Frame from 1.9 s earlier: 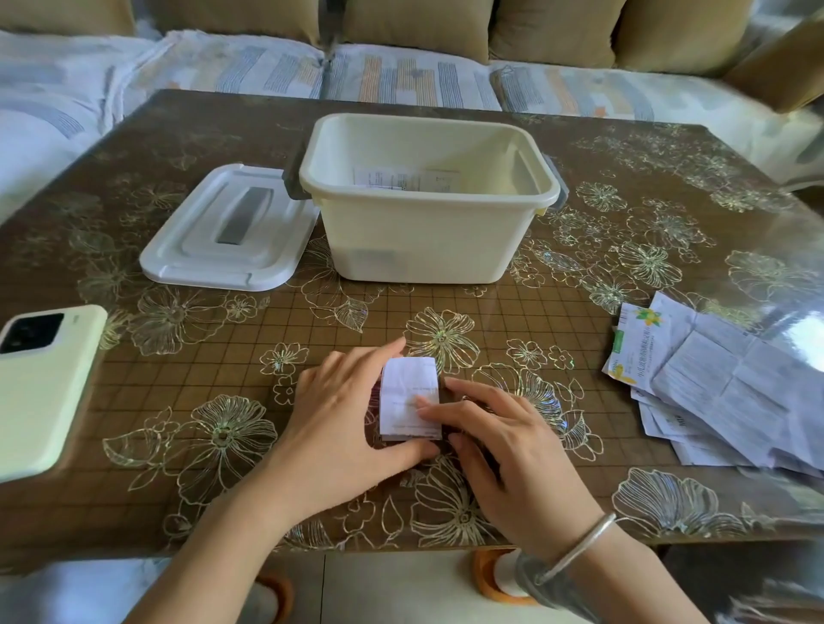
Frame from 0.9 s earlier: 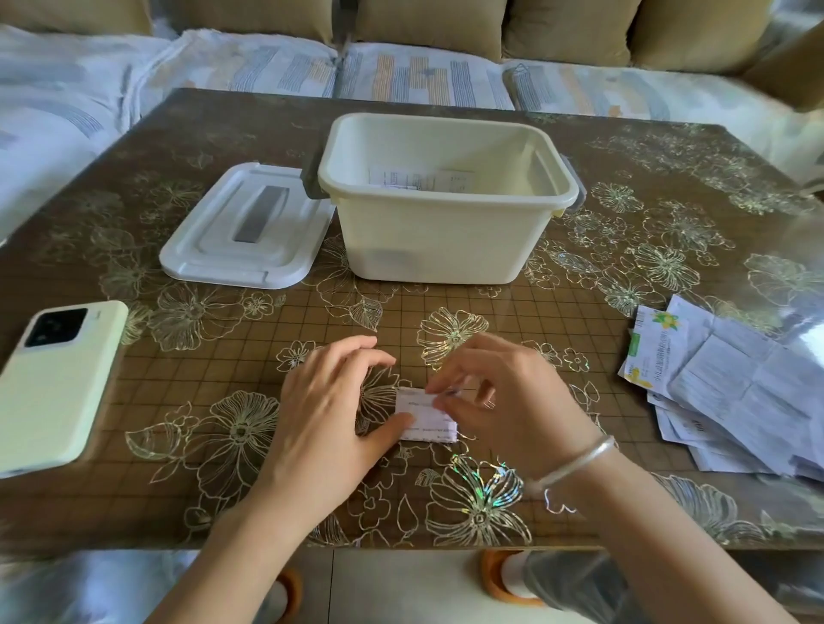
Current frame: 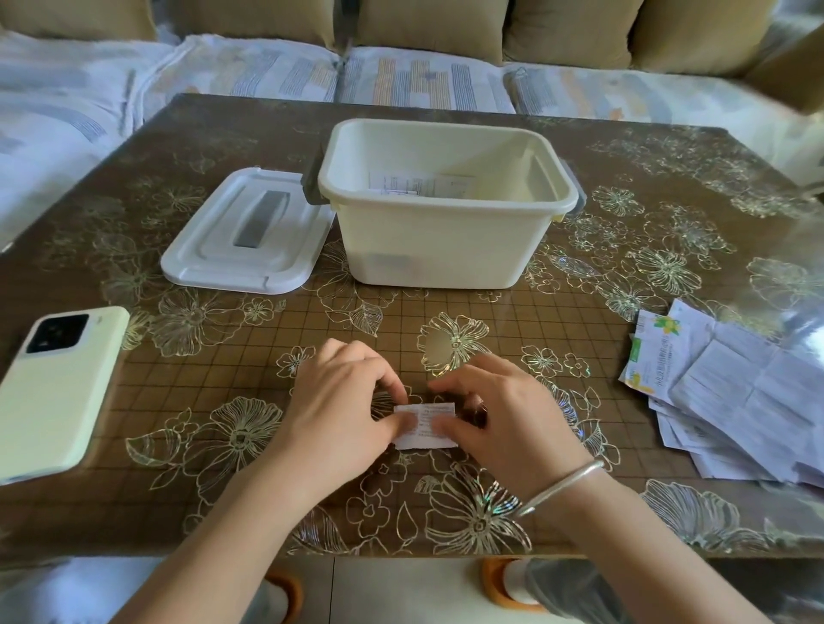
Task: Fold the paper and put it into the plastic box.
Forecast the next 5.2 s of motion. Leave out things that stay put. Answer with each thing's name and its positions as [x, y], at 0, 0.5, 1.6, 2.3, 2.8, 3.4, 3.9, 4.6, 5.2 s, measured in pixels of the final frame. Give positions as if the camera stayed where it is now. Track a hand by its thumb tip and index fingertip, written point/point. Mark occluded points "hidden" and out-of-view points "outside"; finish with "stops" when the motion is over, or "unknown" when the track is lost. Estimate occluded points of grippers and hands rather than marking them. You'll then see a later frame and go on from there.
small white folded leaflet: [425, 426] [421, 248] [419, 195] [413, 205] hidden hidden hidden hidden hidden
white leaflet with blue logo: [743, 404] [743, 404] [743, 404] [743, 404] [743, 404] [743, 404] [543, 366] [475, 383] [469, 375]
left hand: [426, 406]/[412, 394] [424, 246]/[410, 246] [385, 190]/[391, 186] [376, 206]/[397, 220] [343, 114]/[384, 144] [518, 187]/[552, 207] [481, 348]/[506, 342] [459, 399]/[459, 374] [428, 396]/[447, 365]
right hand: [431, 418]/[425, 385] [425, 252]/[426, 238] [429, 194]/[420, 200] [421, 205]/[419, 207] [398, 202]/[383, 212] [623, 258]/[615, 244] [519, 381]/[510, 323] [497, 342]/[505, 340] [518, 403]/[504, 367]

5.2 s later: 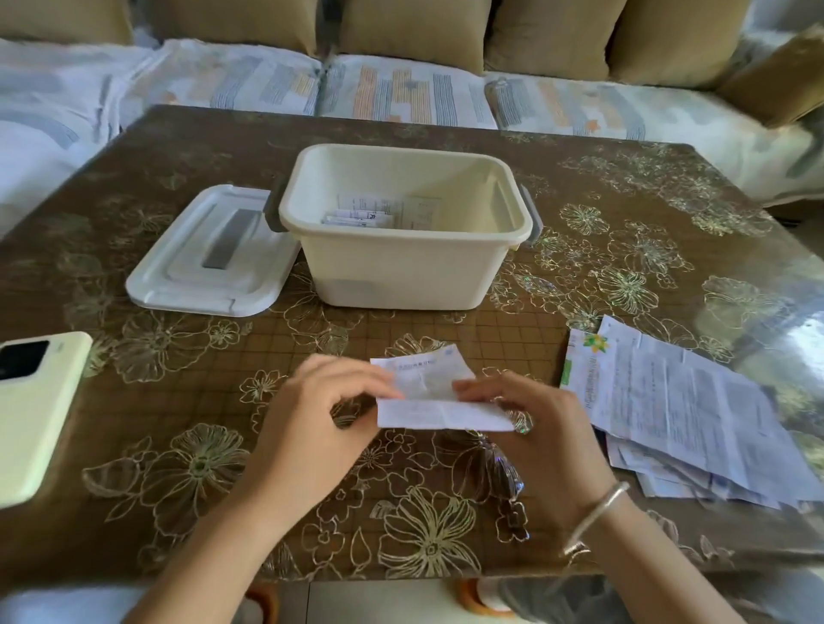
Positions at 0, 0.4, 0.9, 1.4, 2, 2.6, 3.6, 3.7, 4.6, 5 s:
white leaflet with blue logo: [435, 392] [423, 402] [419, 400] [418, 392] [420, 404] [417, 400] [391, 403] [395, 401] [365, 173] [368, 196]
left hand: [385, 421]/[403, 392] [393, 430]/[387, 423] [390, 427]/[381, 364] [424, 432]/[418, 405] [399, 410]/[390, 375] [425, 412]/[418, 391] [400, 403]/[401, 366] [400, 403]/[397, 362] [304, 147]/[321, 152] [307, 155]/[325, 166]
right hand: [474, 425]/[459, 392] [455, 425]/[463, 434] [445, 418]/[462, 367] [447, 410]/[444, 407] [447, 403]/[450, 387] [417, 413]/[449, 383] [397, 400]/[403, 393] [390, 409]/[394, 368] [375, 196]/[376, 189] [381, 214]/[374, 214]

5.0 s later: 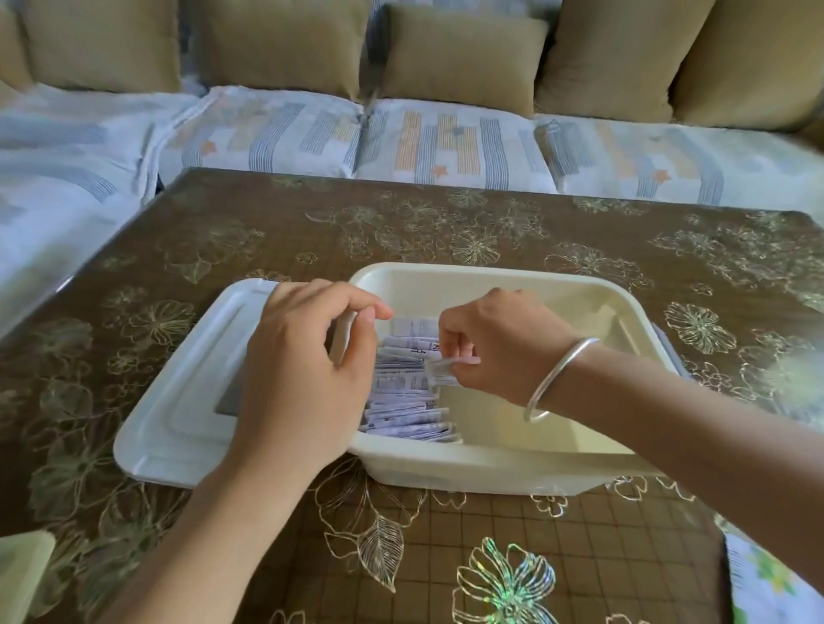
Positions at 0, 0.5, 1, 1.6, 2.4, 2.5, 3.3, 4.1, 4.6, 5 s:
white leaflet with blue logo: [447, 371] [398, 385] hidden hidden hidden hidden hidden hidden hidden hidden
leaflet with green and yellow flower print: [776, 588] [776, 588] [776, 588] [776, 588] [529, 581] [533, 578] [487, 491] [456, 529] [464, 545] [467, 548]
left hand: [361, 301]/[384, 310] [359, 306]/[382, 307] [338, 299]/[365, 297] [614, 582]/[646, 567] outside outside outside/[386, 570] outside outside outside
right hand: [451, 358]/[442, 357] [392, 378]/[404, 376] [387, 377]/[391, 368] outside/[816, 525] outside/[588, 582] outside/[585, 576] outside outside outside outside

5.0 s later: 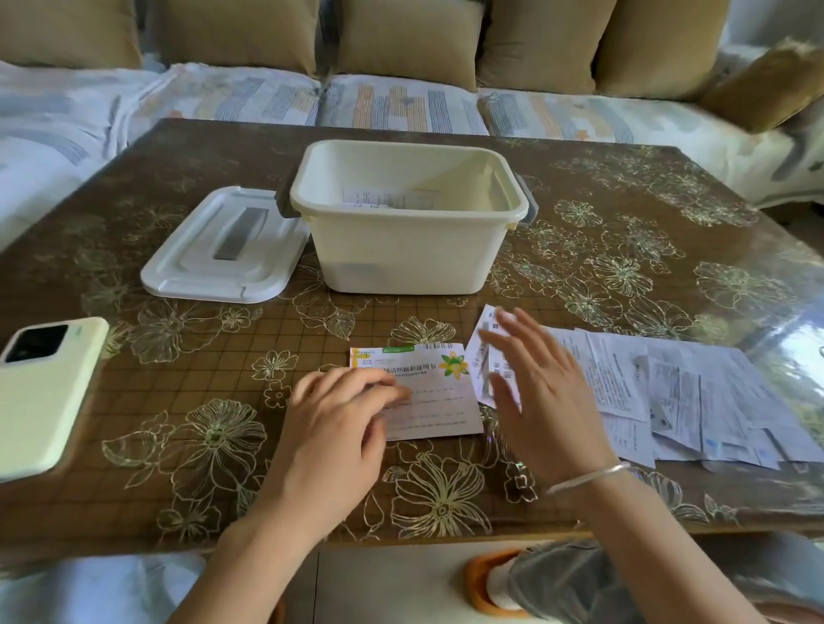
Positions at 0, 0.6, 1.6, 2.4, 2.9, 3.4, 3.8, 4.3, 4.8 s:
leaflet with green and yellow flower print: [416, 391] [411, 377] [413, 412] [423, 411] [398, 400] [389, 414] [392, 423] [400, 316] [419, 231]
white leaflet with black square logo: [579, 376] [560, 370] stops
left hand: [377, 419]/[404, 396] [415, 426]/[405, 391] [378, 416]/[357, 368] [411, 423]/[403, 390] [418, 413]/[392, 393] [361, 420]/[367, 383] [365, 406]/[357, 379] [377, 252]/[369, 240] [362, 179]/[385, 185]
right hand: [489, 369]/[478, 331] [439, 397]/[436, 401] [431, 414]/[442, 360] [432, 410]/[447, 393] [421, 406]/[397, 414] [393, 429]/[383, 425] [368, 424]/[374, 369] [389, 247]/[376, 247] [430, 159]/[417, 168]

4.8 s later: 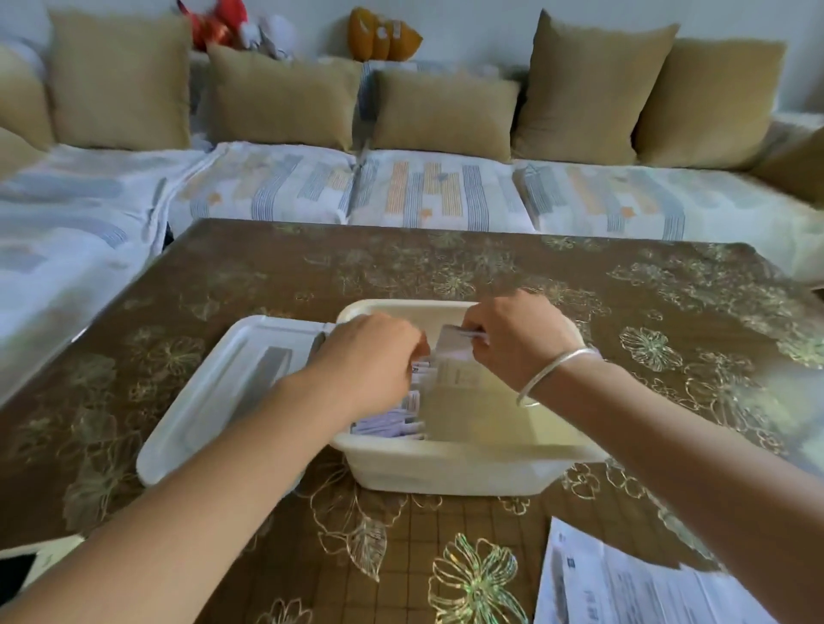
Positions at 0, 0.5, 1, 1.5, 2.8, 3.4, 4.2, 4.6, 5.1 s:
leaflet with green and yellow flower print: [457, 344] [444, 360] [402, 365] hidden hidden hidden hidden hidden hidden
white leaflet with black square logo: [637, 594] [637, 594] [637, 594] [637, 594] outside outside [477, 612] outside outside
left hand: [402, 350]/[427, 349] [388, 375]/[409, 379] [368, 315]/[393, 333] [336, 340]/[367, 337] outside outside/[528, 614] outside outside outside
right hand: [484, 326]/[467, 330] [469, 325]/[462, 327] [415, 336]/[409, 349] [403, 343]/[395, 352] outside/[577, 612] outside/[582, 594] outside outside outside

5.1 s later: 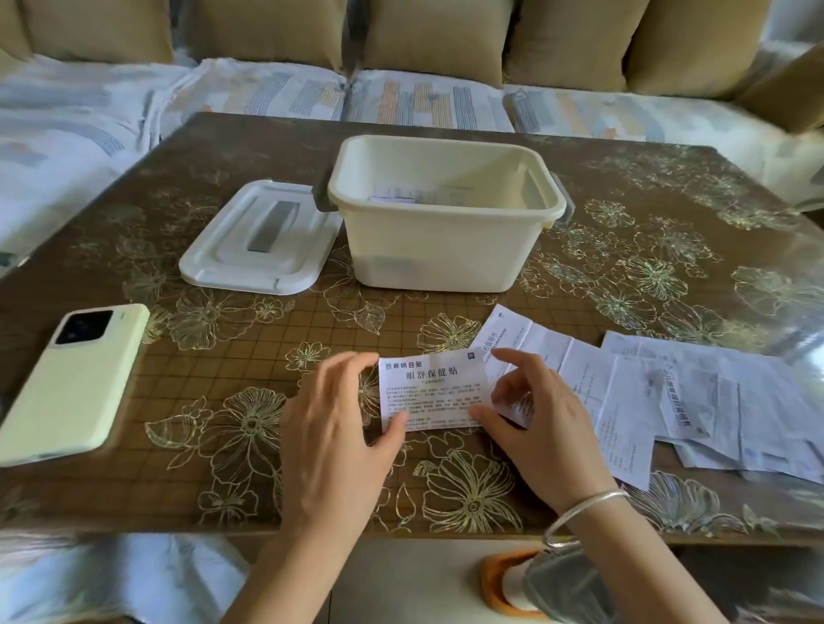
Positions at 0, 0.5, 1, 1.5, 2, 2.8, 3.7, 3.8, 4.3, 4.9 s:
white leaflet with black square logo: [435, 390] [434, 380] [439, 401] [443, 398] [435, 398] [409, 401] [448, 165] [459, 132] [430, 191] [399, 201]
left hand: [404, 414]/[376, 368] [441, 416]/[433, 390] [414, 401]/[414, 383] [411, 408]/[419, 393] [438, 407]/[431, 389] [401, 402]/[408, 371] [381, 161]/[390, 143] [377, 130]/[398, 124] [390, 201]/[400, 211] [363, 148]/[397, 158]
right hand: [469, 413]/[489, 353] [462, 397]/[456, 394] [460, 396]/[459, 378] [449, 391]/[454, 359] [430, 388]/[473, 382] [438, 425]/[419, 416] [467, 171]/[468, 171] [475, 136]/[475, 138] [444, 180]/[451, 180] [419, 193]/[408, 203]

